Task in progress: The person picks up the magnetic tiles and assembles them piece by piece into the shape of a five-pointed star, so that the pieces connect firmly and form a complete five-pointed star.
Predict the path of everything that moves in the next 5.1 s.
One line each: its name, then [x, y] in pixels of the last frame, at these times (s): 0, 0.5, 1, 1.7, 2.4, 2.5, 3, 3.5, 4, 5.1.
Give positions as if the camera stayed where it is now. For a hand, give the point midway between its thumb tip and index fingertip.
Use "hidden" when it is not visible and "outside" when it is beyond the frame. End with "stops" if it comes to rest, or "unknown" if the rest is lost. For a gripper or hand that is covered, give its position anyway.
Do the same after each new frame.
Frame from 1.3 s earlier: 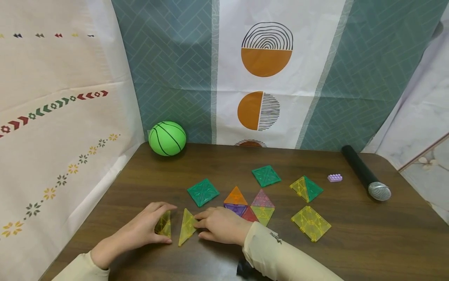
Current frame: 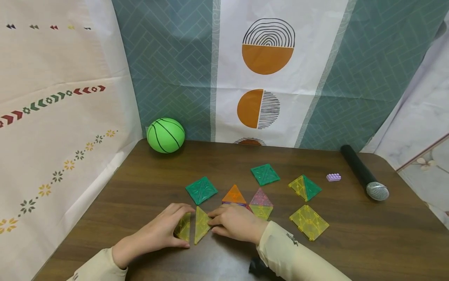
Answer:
yellow triangular magnetic tile: [184, 227] [193, 227] [194, 225] [194, 232] stops
left hand: [191, 229] [196, 228] [198, 227] [212, 199] [230, 193] [232, 195] [232, 206] [234, 211] [236, 211] [228, 195]
right hand: [207, 228] [209, 228] [209, 228] [220, 210] [247, 195] [250, 195] [263, 201] [262, 203] [263, 199] [264, 200]

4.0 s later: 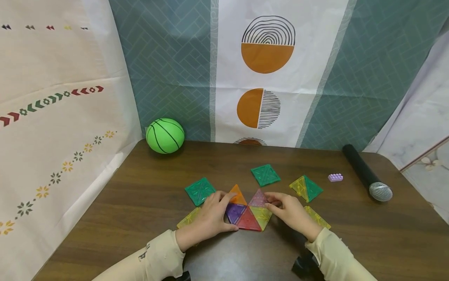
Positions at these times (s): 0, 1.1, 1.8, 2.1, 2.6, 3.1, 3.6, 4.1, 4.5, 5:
left hand: [236, 212] [227, 196] [227, 197] [227, 196] [226, 191] [226, 192] [227, 191] [229, 194] [231, 196] [234, 199]

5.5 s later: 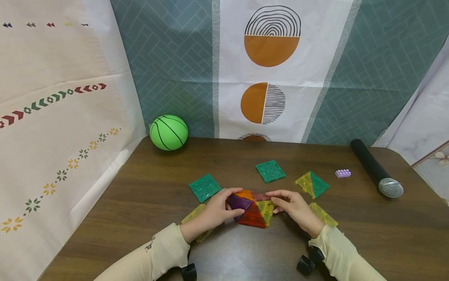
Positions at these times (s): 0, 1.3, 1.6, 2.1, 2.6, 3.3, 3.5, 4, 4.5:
multicolored five-triangle tile assembly: [253, 208] [253, 199] [253, 197] [254, 197] [255, 197] [250, 201] stops
left hand: [241, 201] [245, 191] [245, 192] [245, 194] [245, 194] [235, 189] [230, 184] [210, 185] [199, 190]
right hand: [266, 198] [267, 190] [268, 189] [266, 192] [264, 193] [266, 183] [266, 176] [246, 174] [220, 181]

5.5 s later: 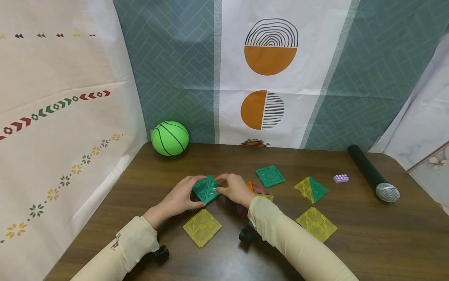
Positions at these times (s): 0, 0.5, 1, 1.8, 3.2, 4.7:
green magnetic tile square: [207, 190] [214, 180] [226, 185] [231, 197] [233, 202] [246, 199]
left hand: [204, 191] [212, 182] [214, 183] [219, 204] [216, 201] [257, 173]
right hand: [213, 185] [223, 170] [230, 171] [224, 181] [220, 192] [260, 164]

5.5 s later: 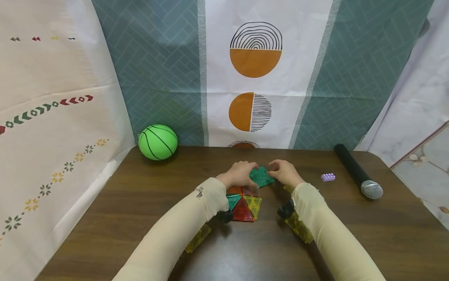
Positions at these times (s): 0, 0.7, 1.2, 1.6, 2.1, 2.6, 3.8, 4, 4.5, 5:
green magnetic tile square: [262, 176] [262, 176] [260, 168] [255, 165] [251, 167] [247, 170] [231, 181] [231, 182] [230, 185] [229, 187]
left hand: [258, 178] [258, 177] [257, 170] [253, 167] [249, 169] [234, 163] [220, 178] [220, 179] [220, 181] [217, 177]
right hand: [266, 169] [264, 170] [267, 163] [265, 161] [262, 161] [257, 163] [237, 173] [236, 174] [234, 179] [234, 181]

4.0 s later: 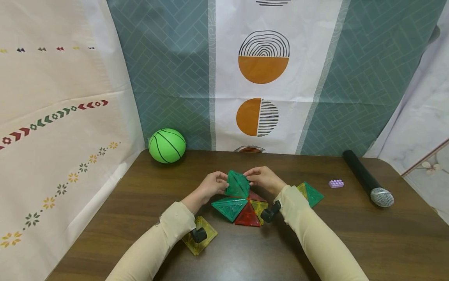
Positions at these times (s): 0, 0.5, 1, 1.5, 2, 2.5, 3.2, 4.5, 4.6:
left hand: [226, 183] [227, 185] [224, 181] [230, 169] [248, 164] [271, 166] [296, 187] [305, 197] [305, 196]
right hand: [243, 178] [241, 182] [241, 185] [245, 179] [256, 171] [277, 167] [300, 177] [315, 194] [315, 194]

